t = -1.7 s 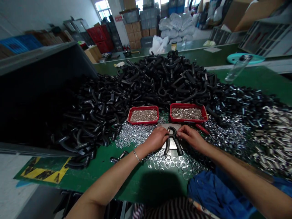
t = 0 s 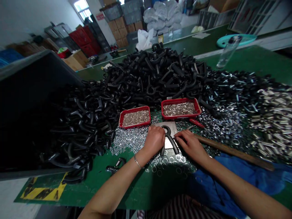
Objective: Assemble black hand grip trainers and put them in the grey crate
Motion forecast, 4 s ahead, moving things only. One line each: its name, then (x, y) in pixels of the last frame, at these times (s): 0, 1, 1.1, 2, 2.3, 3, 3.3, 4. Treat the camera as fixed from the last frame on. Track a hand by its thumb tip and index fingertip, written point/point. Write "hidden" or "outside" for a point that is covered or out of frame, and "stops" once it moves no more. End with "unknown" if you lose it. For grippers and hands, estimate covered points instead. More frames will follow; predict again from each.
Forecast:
wooden-handled claw hammer: (227, 150) (227, 150) (227, 150) (211, 146) (217, 142) (192, 149) (189, 150) (195, 143)
left hand: (163, 134)/(164, 135) (154, 132)/(157, 130) (158, 131)/(161, 130) (159, 130)/(160, 130) (161, 131)/(161, 131) (152, 129)/(151, 128) (161, 126)/(163, 127) (164, 128)/(165, 128)
right hand: (177, 137)/(175, 138) (173, 142)/(174, 141) (175, 143)/(176, 142) (209, 147)/(208, 144) (211, 145)/(211, 141) (186, 142)/(188, 152) (181, 146)/(187, 154) (190, 140)/(188, 146)

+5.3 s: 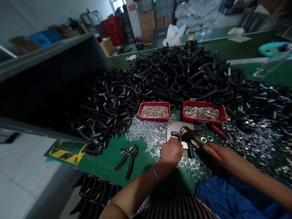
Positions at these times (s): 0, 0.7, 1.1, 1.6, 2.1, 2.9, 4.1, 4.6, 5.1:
black hand grip trainer: (183, 139) (124, 157) (128, 154) stops
wooden-handled claw hammer: (210, 148) (218, 154) (238, 163) (245, 165) stops
left hand: (182, 146)/(177, 143) (121, 152)/(118, 148) (132, 136)/(132, 137) (198, 152)/(197, 151) (202, 169)/(204, 168) (204, 169)/(206, 170) (190, 129)/(188, 129) (189, 128)/(188, 128) (182, 130)/(183, 129)
right hand: (203, 148)/(205, 153) (215, 155)/(210, 146) (249, 158)/(240, 152) (272, 127)/(263, 126) unknown

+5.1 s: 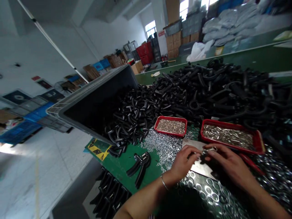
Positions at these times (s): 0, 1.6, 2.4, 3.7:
black grip handle with adjuster barrel: hidden (201, 157) (204, 167) (195, 151)
small metal spring: (210, 150) (219, 162) (213, 164) (203, 157)
left hand: (197, 153)/(199, 151) (203, 160)/(203, 150) (208, 175)/(208, 163) (199, 150)/(199, 153)
right hand: (211, 150)/(207, 146) (218, 162)/(218, 159) (212, 164)/(211, 162) (205, 159)/(201, 159)

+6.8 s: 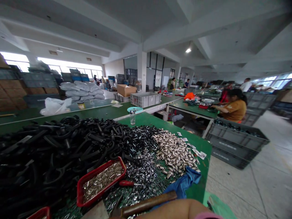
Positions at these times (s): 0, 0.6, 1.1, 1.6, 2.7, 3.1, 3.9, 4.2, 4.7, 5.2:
wooden-handled claw hammer: (142, 206) (142, 206) (142, 206) (133, 209) (135, 197) (124, 205) (119, 209) (121, 212) (124, 213) (129, 213)

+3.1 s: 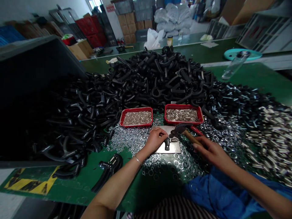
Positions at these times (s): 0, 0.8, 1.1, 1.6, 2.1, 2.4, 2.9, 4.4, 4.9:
wooden-handled claw hammer: (201, 146) (201, 146) (202, 150) (203, 152) (203, 154) (215, 156) stops
black grip handle with adjuster barrel: (167, 142) (167, 145) (167, 145) (167, 146) (167, 145) (168, 147) (167, 141) (173, 153) (166, 149)
black grip handle with hooked end: hidden hidden hidden hidden hidden hidden hidden (167, 140) (165, 131)
small metal spring: (174, 140) (174, 142) (174, 143) (174, 142) (174, 146) (175, 145) (177, 136) (174, 140) (169, 135)
left hand: (167, 135)/(167, 136) (170, 139)/(168, 140) (168, 139)/(167, 140) (169, 139)/(169, 140) (170, 154)/(167, 134) (170, 143)/(164, 124) (149, 101)/(151, 98) (172, 145)/(168, 138) (171, 142)/(165, 133)
right hand: (194, 144)/(192, 141) (195, 147)/(193, 140) (195, 148)/(193, 143) (195, 150)/(193, 145) (192, 148)/(191, 148) (182, 146)/(179, 137) (181, 137)/(179, 134) (174, 143)/(174, 147) (171, 129)/(170, 126)

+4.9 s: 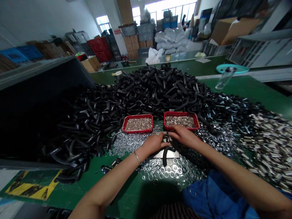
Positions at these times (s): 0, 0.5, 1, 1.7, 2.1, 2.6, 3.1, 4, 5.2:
wooden-handled claw hammer: (212, 162) (212, 162) (212, 162) hidden hidden hidden hidden (198, 147) (220, 173)
black grip handle with adjuster barrel: (166, 153) (165, 150) (165, 150) (164, 151) (167, 149) (168, 148) (168, 150) (167, 149) (160, 148)
black grip handle with hooked end: (165, 136) (161, 141) (161, 141) (165, 137) (165, 137) (166, 137) (166, 139) (165, 139) (168, 147)
left hand: (170, 146)/(165, 137) (171, 120)/(172, 121) (172, 118)/(172, 120) (163, 141)/(162, 142) (165, 141)/(164, 142) (166, 142)/(165, 143) (165, 152)/(167, 143) (165, 151)/(162, 136) (163, 148)/(161, 140)
right hand: (170, 133)/(169, 131) (175, 121)/(176, 121) (180, 115)/(178, 114) (175, 137)/(175, 136) (173, 135)/(174, 138) (171, 134)/(172, 136) (184, 138)/(184, 135) (188, 144)/(184, 143) (196, 137)/(202, 139)

